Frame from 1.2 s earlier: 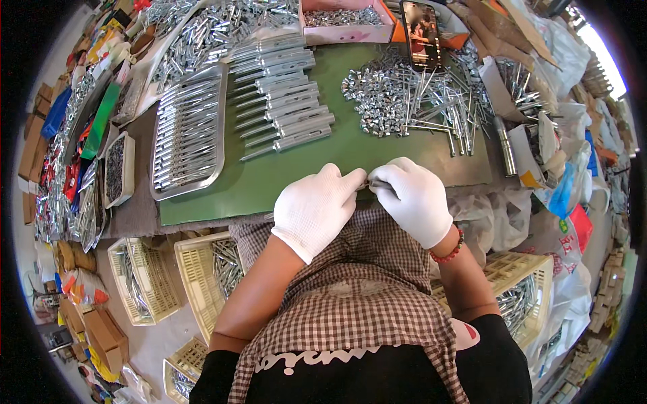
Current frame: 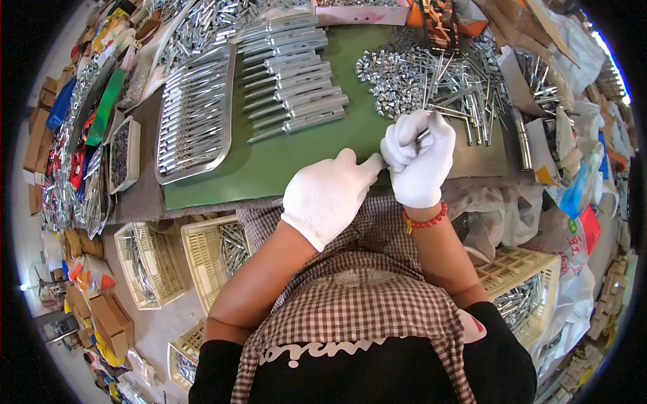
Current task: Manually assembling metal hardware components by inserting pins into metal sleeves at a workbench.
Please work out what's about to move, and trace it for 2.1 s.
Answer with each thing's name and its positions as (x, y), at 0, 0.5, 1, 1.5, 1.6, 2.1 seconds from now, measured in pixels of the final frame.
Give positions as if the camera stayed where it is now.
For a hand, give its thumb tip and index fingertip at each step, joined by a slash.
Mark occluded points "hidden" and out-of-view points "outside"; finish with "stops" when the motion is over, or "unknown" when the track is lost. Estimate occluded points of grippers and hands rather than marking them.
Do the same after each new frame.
pointed metal sleeve assembly: (305, 122) (305, 122) (305, 122) (320, 134) (344, 147) (361, 166)
small metal pin: (424, 134) (434, 137) (409, 139) (402, 135) (400, 138) (397, 150)
left hand: (367, 179)/(372, 167) (353, 180)/(342, 173) (294, 166)/(296, 140) (327, 144)/(321, 128) (343, 161)/(341, 142) (350, 177)/(360, 152)
right hand: (440, 108)/(413, 144) (448, 114)/(424, 147) (414, 115)/(394, 138) (397, 135)/(379, 124) (395, 136)/(378, 130) (385, 152)/(388, 169)

